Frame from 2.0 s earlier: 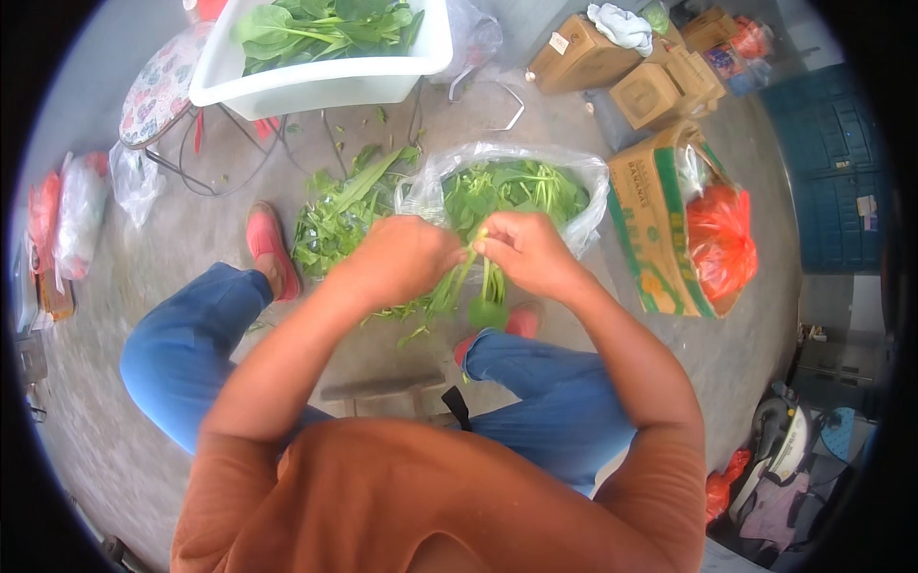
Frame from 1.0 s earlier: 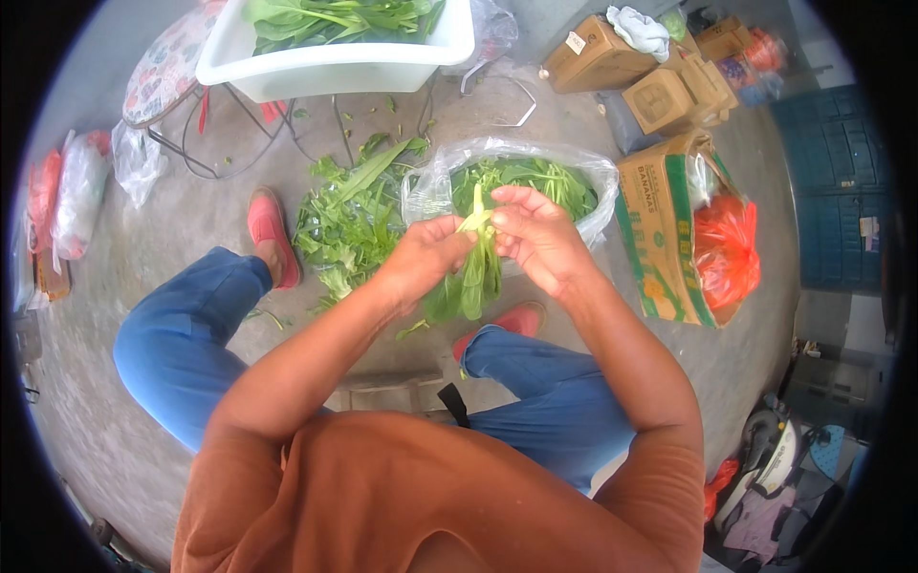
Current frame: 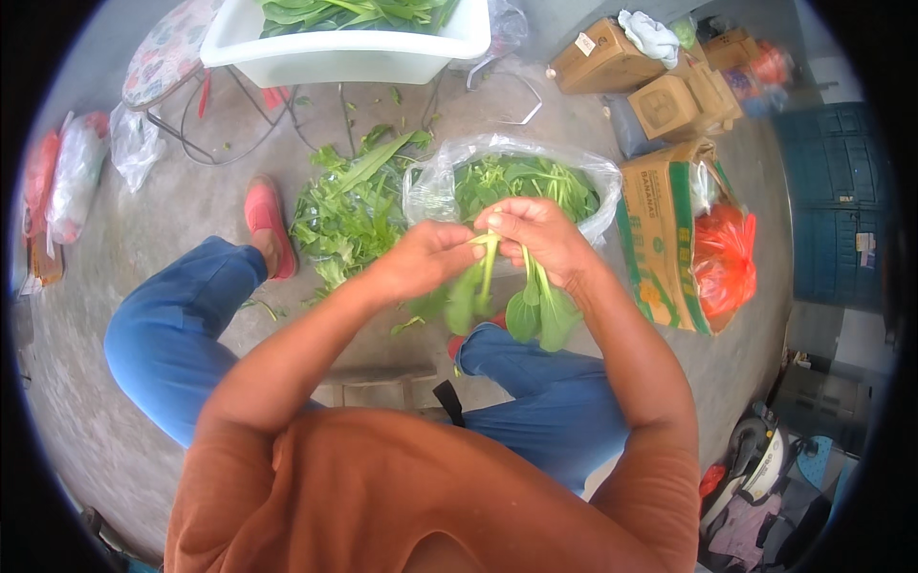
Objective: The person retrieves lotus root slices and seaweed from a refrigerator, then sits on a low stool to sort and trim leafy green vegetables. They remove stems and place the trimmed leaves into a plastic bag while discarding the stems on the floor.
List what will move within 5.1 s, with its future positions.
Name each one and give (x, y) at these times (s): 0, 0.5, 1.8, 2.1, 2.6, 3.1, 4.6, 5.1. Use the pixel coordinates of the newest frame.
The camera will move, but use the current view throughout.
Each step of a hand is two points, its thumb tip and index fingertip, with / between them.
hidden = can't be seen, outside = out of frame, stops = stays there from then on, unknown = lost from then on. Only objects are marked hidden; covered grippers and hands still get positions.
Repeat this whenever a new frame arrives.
bunch of leafy greens: (485, 281) (456, 295) (465, 283) (458, 269) (463, 249) (405, 249) (460, 267) (466, 254)
left hand: (484, 249)/(481, 263) (468, 265)/(468, 283) (499, 256)/(497, 258) (488, 265)/(487, 255) (475, 269)/(467, 258) (441, 218)/(443, 217) (480, 231)/(477, 240) (486, 245)/(480, 237)
right hand: (489, 220)/(479, 220) (482, 246)/(477, 250) (501, 220)/(499, 228) (495, 229)/(499, 237) (480, 251)/(500, 247) (450, 249)/(451, 222) (491, 218)/(480, 216) (495, 209)/(498, 218)

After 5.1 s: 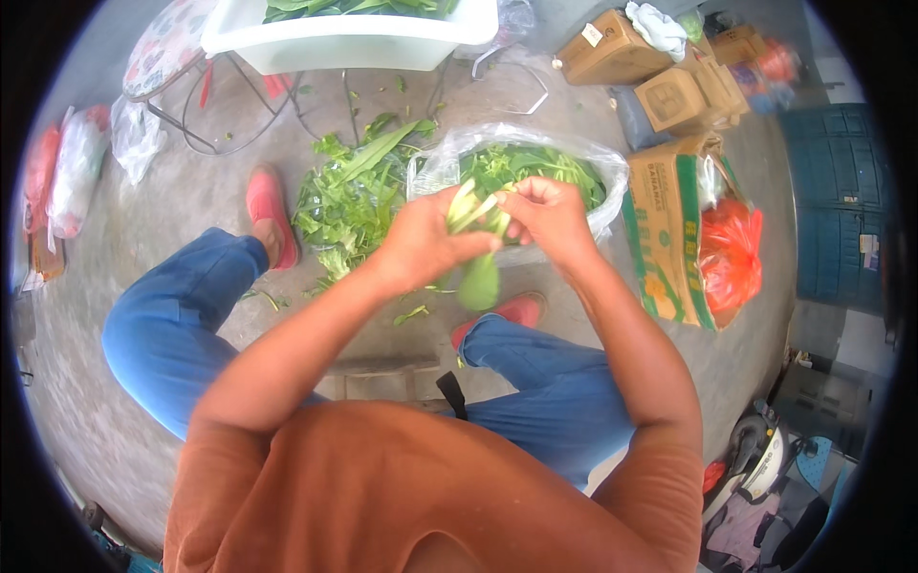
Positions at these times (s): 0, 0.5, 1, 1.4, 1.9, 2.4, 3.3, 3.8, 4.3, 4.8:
bunch of leafy greens: (470, 244) (456, 238) (438, 258) (457, 243) (422, 241) (422, 257) (386, 221) (451, 233) (424, 229) (450, 246)
leafy green sprig: hidden hidden hidden hidden hidden hidden (519, 184) (489, 235) (479, 238) (479, 254)
left hand: (491, 233)/(485, 226) (467, 241)/(468, 232) (480, 259)/(474, 260) (491, 247)/(484, 225) (461, 240)/(460, 234) (450, 267)/(445, 261) (417, 199)/(414, 200) (491, 228)/(483, 220) (461, 212)/(461, 215) (481, 241)/(476, 243)
right hand: (499, 197)/(502, 207) (494, 216)/(500, 230) (479, 235)/(488, 247) (492, 195)/(514, 220) (481, 218)/(502, 236) (465, 243)/(480, 248) (526, 174)/(519, 168) (512, 214)/(511, 210) (513, 217)/(520, 224) (501, 212)/(506, 221)

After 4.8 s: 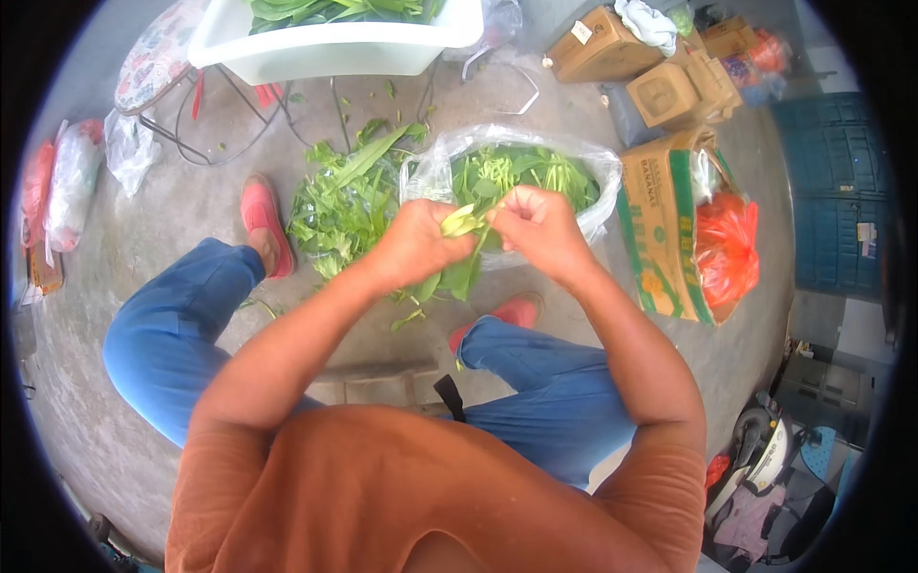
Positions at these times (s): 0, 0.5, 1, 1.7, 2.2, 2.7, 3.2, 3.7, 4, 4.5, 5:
bunch of leafy greens: (442, 251) (439, 254) (442, 260) (441, 266) (437, 261) (392, 236) outside (331, 9) stops
leafy green sprig: (470, 258) (473, 234) hidden hidden hidden hidden hidden hidden hidden hidden hidden
bunch of leafy greens: hidden hidden hidden hidden hidden hidden hidden hidden (485, 180) (486, 248) (489, 250)
left hand: (473, 244)/(467, 247) (482, 238)/(485, 232) (472, 250)/(469, 251) (462, 260)/(462, 260) (469, 241)/(471, 246) (418, 199)/(420, 207) outside (439, 155)/(459, 144) (454, 174)/(455, 152) (490, 220)/(479, 218) (452, 208)/(453, 216)
right hand: (491, 215)/(497, 224) (498, 213)/(497, 217) (486, 233)/(485, 233) (472, 246)/(472, 250) (476, 218)/(480, 227) (473, 216)/(474, 219) (474, 168)/(478, 166) (468, 174)/(465, 167) (500, 162)/(496, 149) (501, 196)/(508, 201) (501, 197)/(501, 203)

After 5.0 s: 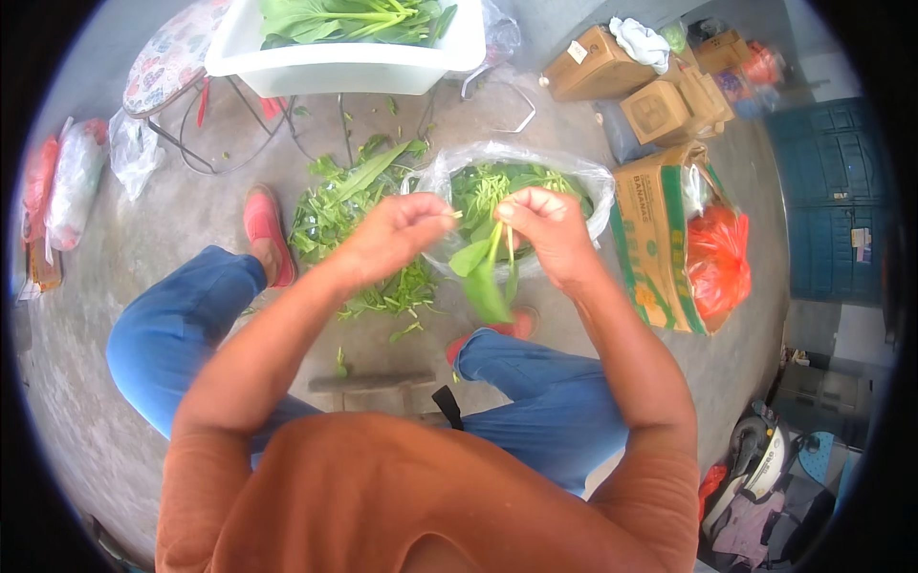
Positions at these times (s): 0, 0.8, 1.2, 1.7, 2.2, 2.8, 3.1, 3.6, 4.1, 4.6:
bunch of leafy greens: (488, 262) (419, 240) (441, 267) (383, 240) (416, 227) (436, 244) (429, 231) (441, 252) (450, 265) (451, 253)
leafy green sprig: hidden hidden hidden (514, 204) (506, 209) (480, 265) (479, 268) (469, 281) (461, 293) (484, 275)
left hand: (453, 222)/(454, 229) (447, 228)/(445, 229) (464, 262)/(464, 266) (410, 217)/(413, 224) (449, 212)/(448, 209) (489, 225)/(489, 230) (475, 220)/(469, 220) (485, 253)/(484, 249) (457, 262)/(455, 248) (469, 260)/(467, 243)
right hand: (499, 212)/(499, 217) (477, 235)/(486, 252) (466, 247)/(473, 264) (508, 196)/(511, 194) (527, 185)/(527, 186) (498, 219)/(495, 220) (502, 215)/(504, 222) (493, 228)/(494, 235) (478, 253)/(491, 249) (479, 228)/(489, 240)

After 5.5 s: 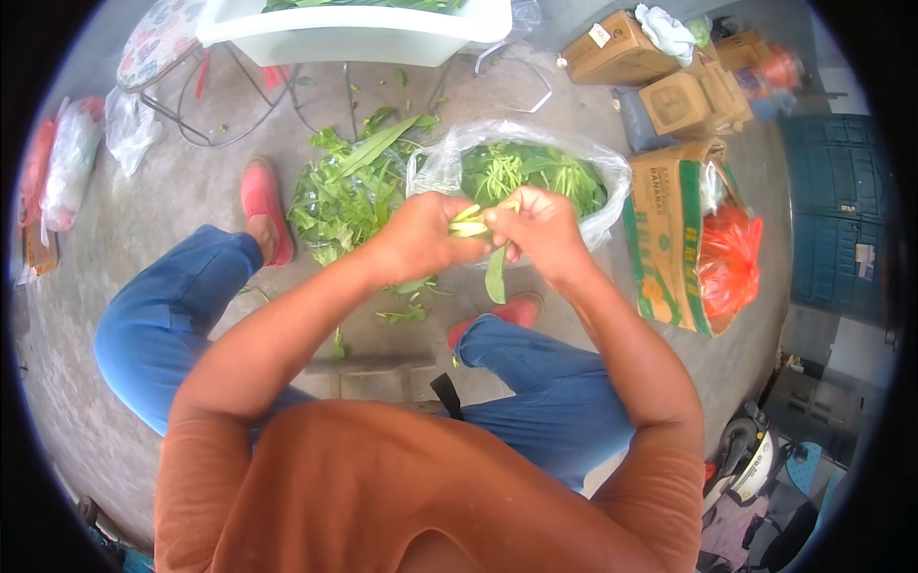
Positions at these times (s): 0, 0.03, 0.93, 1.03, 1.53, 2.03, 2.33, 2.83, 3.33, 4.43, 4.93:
bunch of leafy greens: (453, 236) (451, 236) (387, 216) (401, 213) (503, 205) (472, 219) (453, 226) (475, 231) (468, 255) (402, 208) (481, 232)
leafy green sprig: hidden hidden (506, 190) (517, 196) (561, 195) (517, 253) (520, 248) (503, 258) (501, 252) hidden hidden
leafy green sprig: hidden hidden hidden hidden hidden hidden hidden hidden hidden (491, 185) (518, 260)
left hand: (487, 254)/(479, 238) (483, 255)/(475, 241) (419, 196)/(417, 197) (436, 192)/(435, 192) (539, 196)/(531, 195) (517, 214)/(512, 215) (505, 215)/(500, 218) (509, 232)/(502, 232) (502, 231)/(504, 232) (430, 193)/(430, 197) (523, 227)/(514, 231)
right hand: (490, 218)/(497, 226) (488, 223)/(494, 229) (504, 179)/(505, 176) (515, 175)/(515, 173) (542, 191)/(542, 187) (523, 216)/(532, 219) (530, 205)/(539, 212) (513, 221)/(517, 227) (507, 216)/(505, 221) (492, 186)/(493, 179) (533, 212)/(523, 214)

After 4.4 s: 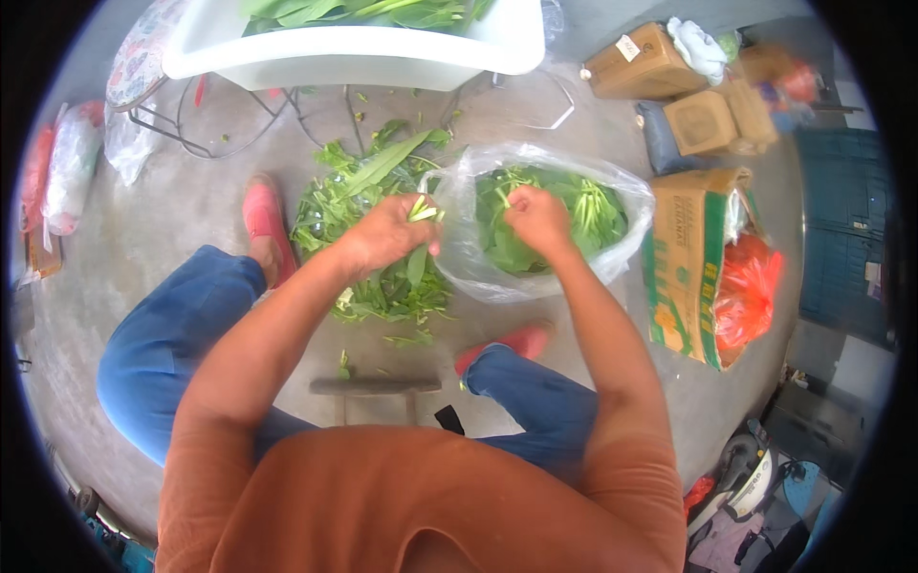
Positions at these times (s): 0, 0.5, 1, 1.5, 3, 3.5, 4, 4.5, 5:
bunch of leafy greens: (410, 245) (495, 279) (483, 285) (478, 286) (424, 309) (393, 258) (476, 269) (480, 286) (472, 259)
leafy green sprig: (506, 212) (532, 311) (524, 295) (526, 316) hidden hidden hidden hidden hidden
leafy green sprig: hidden hidden hidden hidden hidden (489, 207) (536, 267) (521, 278) (517, 289)
left hand: (441, 230)/(442, 233) (540, 277)/(530, 278) (518, 282)/(509, 283) (499, 291)/(492, 277) (466, 306)/(459, 303) (429, 234)/(427, 236) (508, 248)/(500, 246) (519, 268)/(514, 260) (517, 251)/(513, 236)
right hand: (508, 213)/(509, 204) (552, 261)/(540, 262) (543, 259)/(549, 272) (528, 291)/(533, 297) (489, 312)/(484, 307) (477, 213)/(480, 211) (534, 247)/(537, 247) (533, 264)/(528, 242) (552, 247)/(547, 237)

